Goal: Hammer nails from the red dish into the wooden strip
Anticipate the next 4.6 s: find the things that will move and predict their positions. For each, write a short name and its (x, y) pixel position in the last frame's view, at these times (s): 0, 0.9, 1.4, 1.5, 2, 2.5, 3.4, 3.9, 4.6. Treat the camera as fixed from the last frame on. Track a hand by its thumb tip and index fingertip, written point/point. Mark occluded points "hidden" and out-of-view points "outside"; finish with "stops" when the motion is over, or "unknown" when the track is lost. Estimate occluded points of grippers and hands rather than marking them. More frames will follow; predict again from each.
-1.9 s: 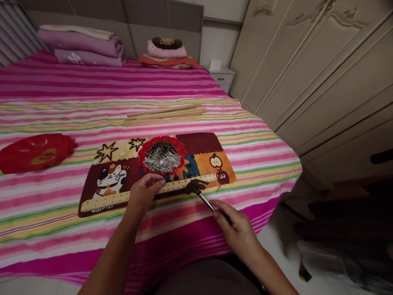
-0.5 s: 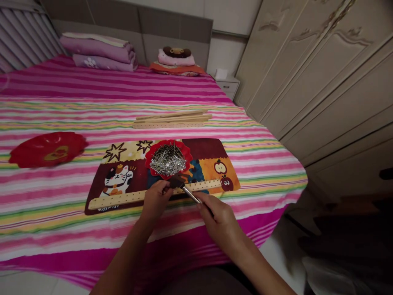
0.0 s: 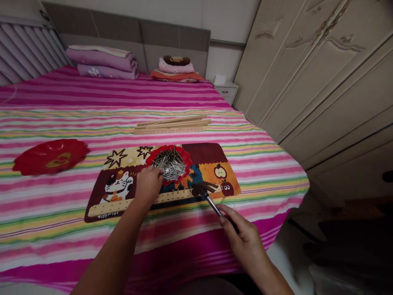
claw hammer with metal shaft: (214, 206) (211, 210) (208, 211) (209, 212) (209, 215) (194, 206) (216, 210) (217, 210) (212, 213)
small steel nail: hidden (159, 177) (163, 189) (165, 188) (167, 192) (169, 194) hidden hidden hidden
left hand: (161, 175)/(163, 174) (162, 180)/(159, 176) (165, 189)/(163, 187) (167, 190)/(165, 188) (168, 192)/(168, 192) (167, 194)/(169, 196) (165, 182)/(169, 180) (171, 173)/(173, 176) (159, 191)/(158, 187)
right hand: (223, 217)/(216, 205) (219, 221)/(213, 210) (217, 223)/(211, 211) (218, 223)/(212, 211) (217, 225)/(210, 213) (204, 217)/(195, 205) (224, 220)/(219, 208) (226, 222)/(219, 210) (220, 224)/(214, 213)

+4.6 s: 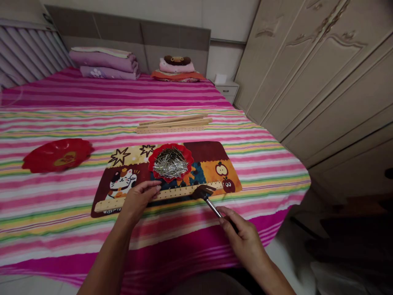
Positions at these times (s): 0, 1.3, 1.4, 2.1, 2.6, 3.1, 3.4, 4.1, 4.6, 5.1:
claw hammer with metal shaft: (214, 208) (184, 197) (179, 196) (213, 201) (213, 204) (208, 207) (207, 209) (195, 209) (176, 198) (199, 223)
small steel nail: hidden hidden hidden hidden (162, 168) (150, 189) (156, 191) (158, 193) (159, 193) hidden
left hand: (162, 187)/(160, 184) (164, 191)/(164, 193) (164, 191)/(163, 195) (164, 173)/(165, 174) (163, 170)/(162, 173) (153, 189)/(149, 188) (158, 190)/(154, 190) (158, 193)/(158, 193) (159, 194)/(159, 194) (157, 199)/(158, 192)
right hand: (222, 219)/(215, 208) (194, 205)/(184, 194) (187, 203)/(177, 192) (221, 211)/(216, 200) (220, 213)/(214, 203) (216, 217)/(211, 207) (216, 218)/(209, 208) (204, 217)/(196, 208) (186, 206)/(175, 196) (211, 234)/(199, 222)

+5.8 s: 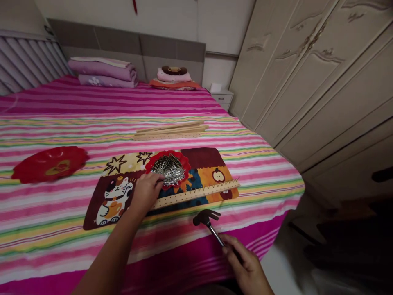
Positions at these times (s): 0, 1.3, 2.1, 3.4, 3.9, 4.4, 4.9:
claw hammer with metal shaft: (216, 234) (214, 234) (214, 234) (210, 211) (212, 216) (210, 217) (209, 219)
small steel nail: hidden (172, 193) (179, 190) hidden hidden hidden hidden
left hand: (161, 182)/(164, 179) (174, 196)/(175, 193) (181, 189)/(179, 187) (170, 186)/(172, 184) (163, 180)/(163, 182) (161, 176)/(160, 175) (160, 181)/(158, 178)
right hand: (223, 248)/(218, 237) (221, 246)/(216, 238) (221, 245)/(215, 235) (218, 222)/(213, 211) (220, 227)/(215, 216) (218, 229)/(212, 218) (217, 230)/(211, 220)

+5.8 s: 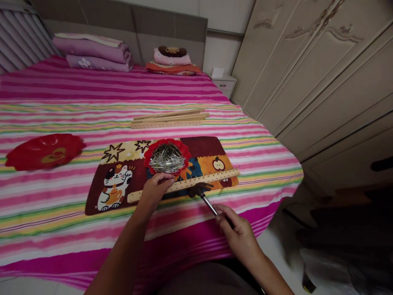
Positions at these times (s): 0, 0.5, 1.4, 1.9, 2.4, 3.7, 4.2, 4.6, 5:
claw hammer with metal shaft: (210, 206) (210, 206) (191, 191) (212, 199) (213, 201) (208, 203) (186, 187) (186, 192) (211, 197)
small steel nail: hidden hidden hidden hidden (161, 166) (169, 181) (169, 184) (168, 185) hidden
left hand: (176, 179)/(173, 177) (178, 179)/(176, 180) (175, 184)/(177, 185) (157, 168)/(160, 168) (161, 168)/(160, 167) (170, 181)/(170, 181) (167, 184)/(171, 186) (167, 185)/(170, 186) (162, 165)/(167, 163)
right hand: (218, 215)/(212, 207) (218, 216)/(212, 207) (201, 199)/(191, 189) (220, 209)/(215, 200) (220, 212)/(215, 202) (216, 212)/(211, 204) (196, 196)/(188, 186) (196, 201)/(188, 191) (218, 209)/(215, 199)

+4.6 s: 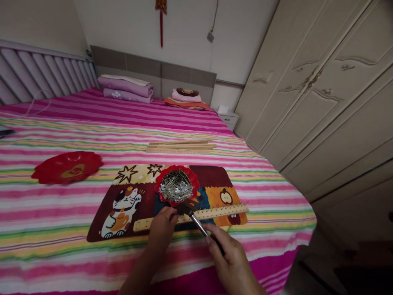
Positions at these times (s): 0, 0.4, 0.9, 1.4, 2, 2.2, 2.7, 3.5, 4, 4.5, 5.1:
claw hammer with metal shaft: (200, 225) (223, 234) (226, 237) (223, 243) (222, 245) (221, 245) (217, 244) (192, 221) (216, 239) (220, 244) (216, 247)
small steel nail: hidden hidden hidden (172, 201) (169, 210) (170, 209) (173, 211) (174, 215) hidden hidden hidden
small steel nail: hidden hidden hidden hidden hidden hidden hidden hidden hidden (166, 188) (167, 213)
left hand: (177, 214)/(179, 216) (175, 192)/(179, 190) (174, 190)/(176, 193) (174, 204)/(172, 199) (171, 215)/(169, 210) (172, 210)/(169, 210) (175, 211)/(172, 210) (172, 216)/(173, 219) (167, 204)/(169, 201) (165, 188)/(165, 191) (168, 214)/(166, 215)
right hand: (209, 237)/(201, 225) (232, 250)/(227, 237) (233, 251)/(227, 238) (230, 255)/(223, 242) (231, 259)/(224, 248) (230, 258)/(222, 246) (224, 257)/(219, 244) (201, 233)/(192, 219) (225, 254)/(219, 241) (229, 259)/(222, 245) (225, 263)/(219, 249)

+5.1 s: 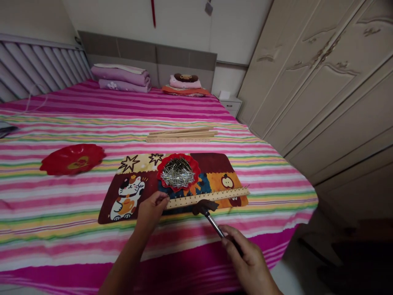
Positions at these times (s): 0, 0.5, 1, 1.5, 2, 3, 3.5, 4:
claw hammer with metal shaft: (216, 225) (194, 209) (200, 216) (217, 222) (215, 225) (210, 227) (209, 229) (204, 228)
small steel nail: hidden hidden hidden hidden (167, 178) (161, 200) (163, 199) (165, 200)
left hand: (169, 198)/(168, 200) (168, 201)/(170, 202) (169, 202)/(170, 201) (165, 179)/(161, 178) (166, 177)/(166, 181) (162, 201)/(161, 197) (165, 198)/(162, 197) (164, 200)/(164, 200)
right hand: (223, 239)/(218, 227) (203, 219)/(194, 209) (209, 226)/(201, 216) (225, 233)/(219, 222) (223, 236)/(217, 226) (219, 240)/(213, 229) (218, 240)/(211, 229) (213, 238)/(207, 228)

